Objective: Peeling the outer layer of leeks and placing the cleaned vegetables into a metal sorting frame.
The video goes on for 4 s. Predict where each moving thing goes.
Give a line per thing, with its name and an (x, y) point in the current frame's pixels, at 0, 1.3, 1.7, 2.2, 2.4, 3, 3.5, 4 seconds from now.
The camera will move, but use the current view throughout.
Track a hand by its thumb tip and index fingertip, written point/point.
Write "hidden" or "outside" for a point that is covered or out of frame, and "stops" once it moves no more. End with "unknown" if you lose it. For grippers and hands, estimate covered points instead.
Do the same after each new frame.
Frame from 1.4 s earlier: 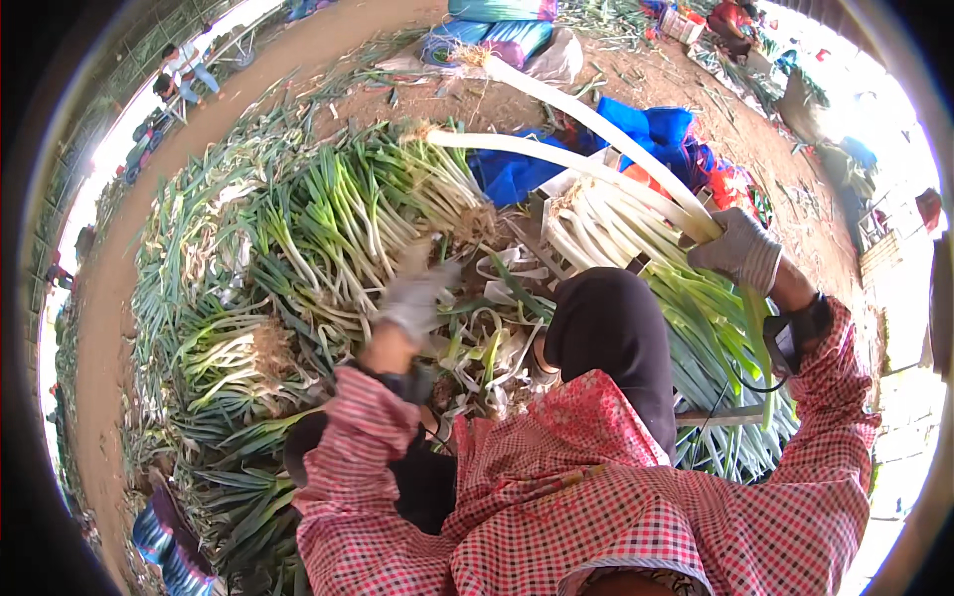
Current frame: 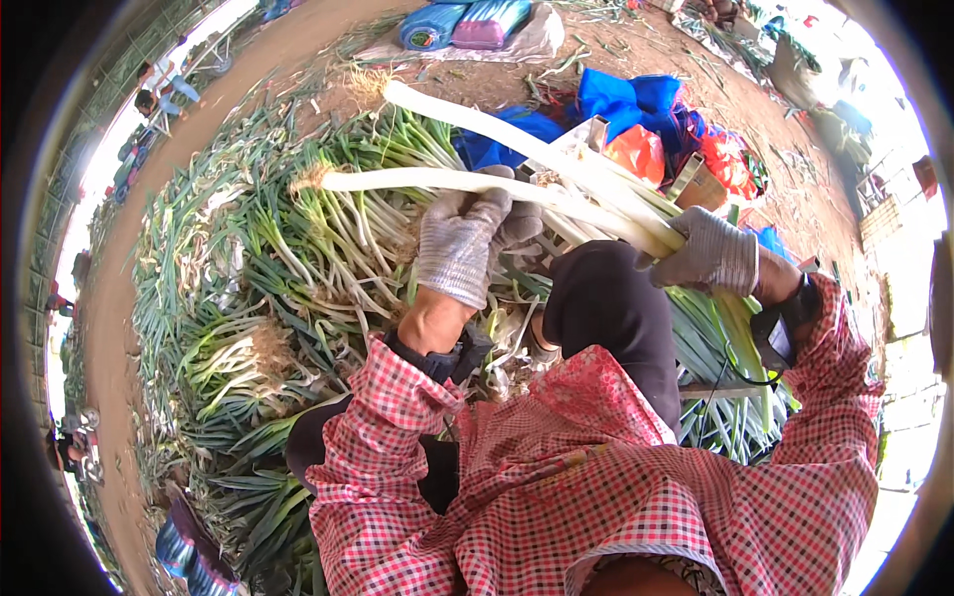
pair of leeks: (589, 191) (513, 221) (460, 215) (431, 255) (427, 262) (427, 266) (449, 267) (447, 253)
left hand: (493, 187)/(504, 176) (404, 215)/(437, 198) (468, 254)/(479, 240) (468, 271)/(469, 261) (462, 274)/(462, 266) (455, 284)/(453, 269) (501, 310)/(478, 280) (470, 301)/(468, 279)
right hand: (651, 281)/(645, 271) (553, 268)/(528, 266) (546, 254)/(540, 225) (530, 263)/(524, 249) (520, 270)/(519, 256) (514, 276)/(508, 261) (524, 291)/(525, 271) (528, 290)/(524, 271)

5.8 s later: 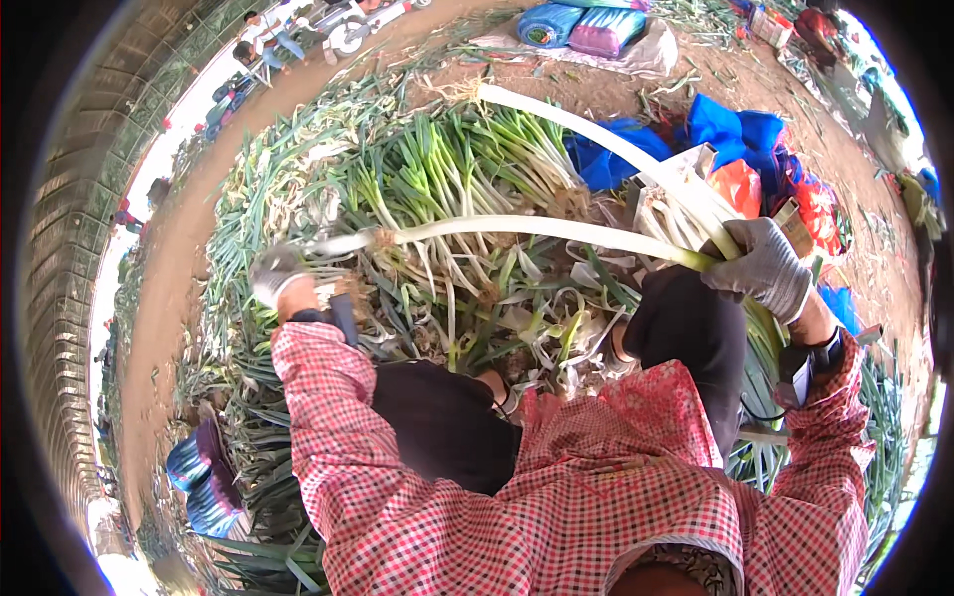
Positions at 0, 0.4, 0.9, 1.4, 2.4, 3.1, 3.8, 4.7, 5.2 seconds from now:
pair of leeks: (644, 206) (663, 204) (656, 205) (650, 208) (649, 242) (667, 230) (656, 318) (617, 301) (640, 300)
left hand: (268, 224)/(274, 214) (491, 242)/(500, 197) (529, 207)/(540, 187) (537, 215)/(538, 197) (304, 197)/(306, 197) (540, 225)/(575, 216) (319, 235)/(334, 223) (512, 221)/(533, 182) (538, 201)/(541, 188)
right hand: (713, 274)/(711, 263) (721, 277)/(720, 266) (703, 283)/(703, 270) (700, 281)/(699, 271) (728, 331)/(729, 323) (716, 324)/(715, 313) (703, 383)/(702, 374) (681, 383)/(671, 362) (666, 396)/(690, 313)

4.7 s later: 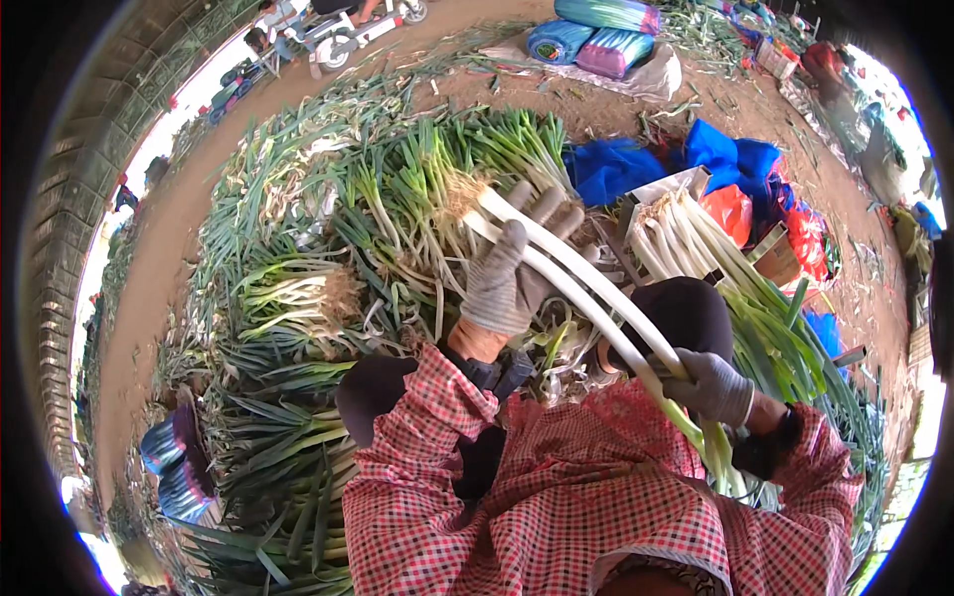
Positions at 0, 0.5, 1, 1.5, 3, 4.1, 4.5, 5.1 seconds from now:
pair of leeks: (604, 310) (626, 309) (806, 220) (694, 301) (705, 295) hidden hidden hidden
left hand: (508, 225)/(530, 189) (535, 207)/(538, 196) (686, 131)/(699, 139) (656, 222)/(645, 228) (694, 277)/(698, 269) (691, 293)/(700, 285) (693, 290)/(695, 285) (648, 228)/(644, 223)
right hand: (662, 394)/(653, 374) (648, 405)/(673, 326) (878, 312)/(867, 249) (726, 355)/(716, 320) (715, 310)/(719, 301) (699, 308)/(705, 304) (698, 309)/(704, 306) (694, 297)/(695, 274)

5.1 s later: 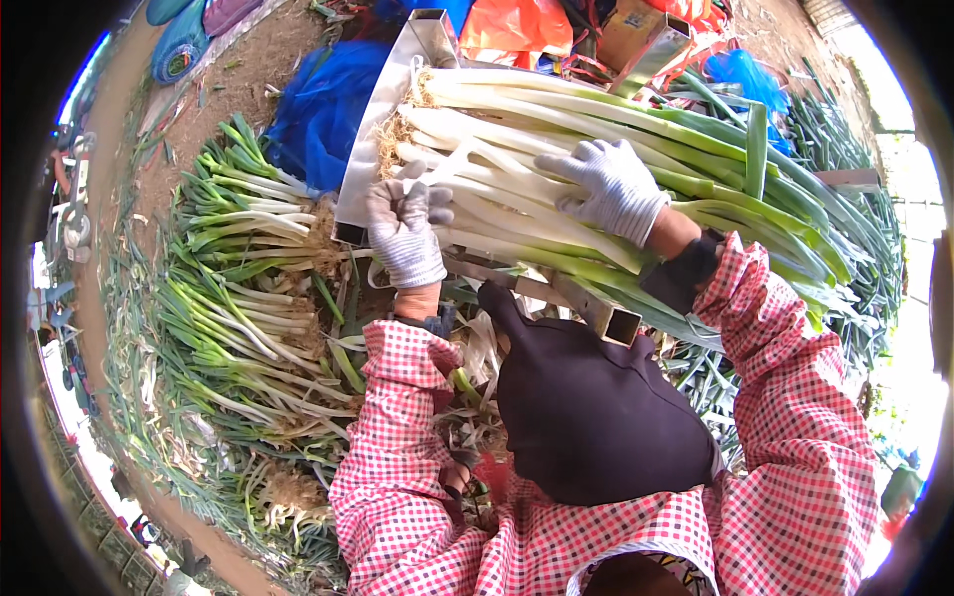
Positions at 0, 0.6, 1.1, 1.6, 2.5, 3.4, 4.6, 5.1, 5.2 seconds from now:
trimmed leek: hidden hidden hidden hidden (270, 342) (285, 508) (312, 573) (294, 476) (293, 478)
left hand: (421, 183)/(409, 184) (331, 122)/(313, 123) (96, 232)/(110, 205) (307, 446)/(312, 446) (355, 371)/(352, 372) (260, 513)/(261, 487) (273, 581)/(281, 576) (281, 575)/(287, 573) (279, 567)/(291, 564)
right hand: (564, 202)/(542, 165) (501, 184)/(464, 146) (499, 184)/(464, 147) (538, 157)/(506, 123) (459, 482)/(430, 474) (324, 516)/(334, 501) (368, 338)/(362, 346) (448, 238)/(455, 210) (380, 409)/(337, 407)

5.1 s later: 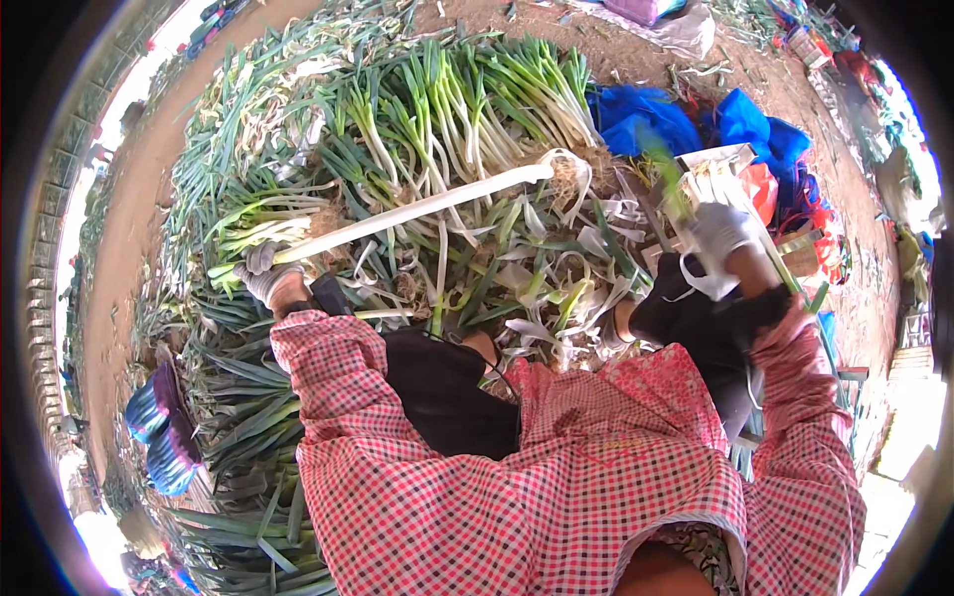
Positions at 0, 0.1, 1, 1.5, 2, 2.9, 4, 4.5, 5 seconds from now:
trimmed leek: (380, 223) (380, 223) (358, 178) (350, 154) (345, 137) (354, 202) (383, 163) (754, 123) (814, 256)
left hand: (226, 261)/(240, 264) (237, 255)/(255, 265) (360, 165)/(388, 163) (351, 143)/(374, 142) (345, 153)/(386, 129) (230, 204)/(259, 187) (317, 162)/(334, 158) (427, 130)/(438, 120) (596, 202)/(594, 194)
right hand: (688, 221)/(697, 217) (596, 236)/(591, 202) (521, 211)/(528, 202) (520, 201)/(535, 177) (520, 226)/(528, 214) (655, 194)/(656, 194) (485, 306)/(476, 256) (832, 126)/(818, 117) (816, 279)/(820, 258)

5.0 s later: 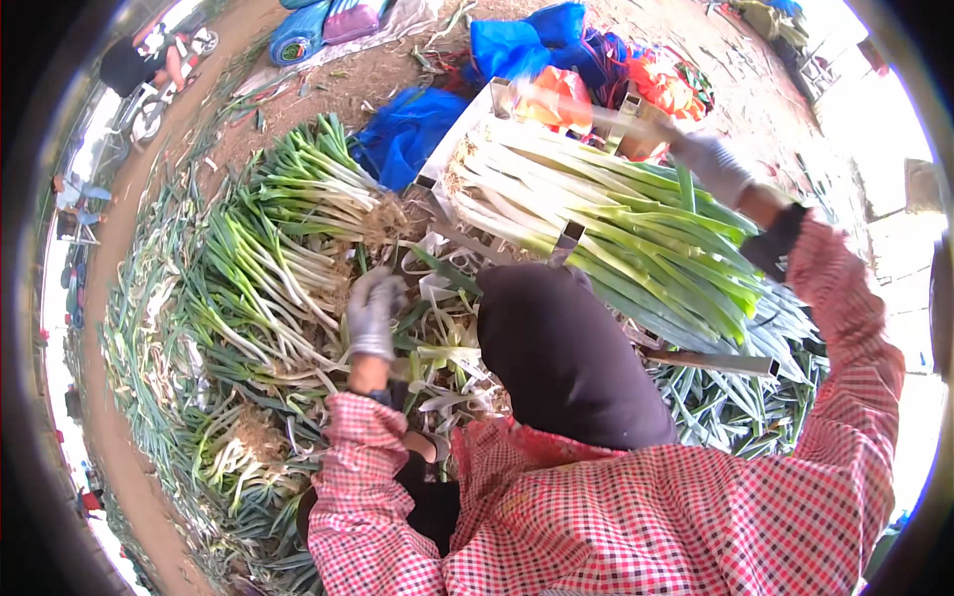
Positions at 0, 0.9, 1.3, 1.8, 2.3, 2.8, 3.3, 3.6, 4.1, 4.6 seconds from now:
trimmed leek: (641, 128) (584, 197) hidden hidden hidden hidden hidden hidden hidden hidden
leafy leek: hidden hidden hidden (283, 330) (281, 314) (397, 242) (557, 222) (549, 242) (476, 264) (454, 277)
left hand: (382, 282)/(379, 272) (530, 182)/(512, 150) (558, 173)/(536, 146) (335, 359)/(328, 362) (306, 326)/(312, 311) (400, 392)/(388, 363) (443, 252)/(417, 245) (267, 258)/(257, 250) (481, 265)/(456, 243) (415, 297)/(419, 267)
right hand: (660, 150)/(650, 123) (614, 215)/(593, 200) (641, 207)/(613, 192) (672, 182)/(649, 175) (488, 150)/(464, 135) (416, 166)/(394, 157) (621, 243)/(630, 222) (634, 259)/(635, 250) (568, 291)/(571, 280) (555, 314)/(578, 327)

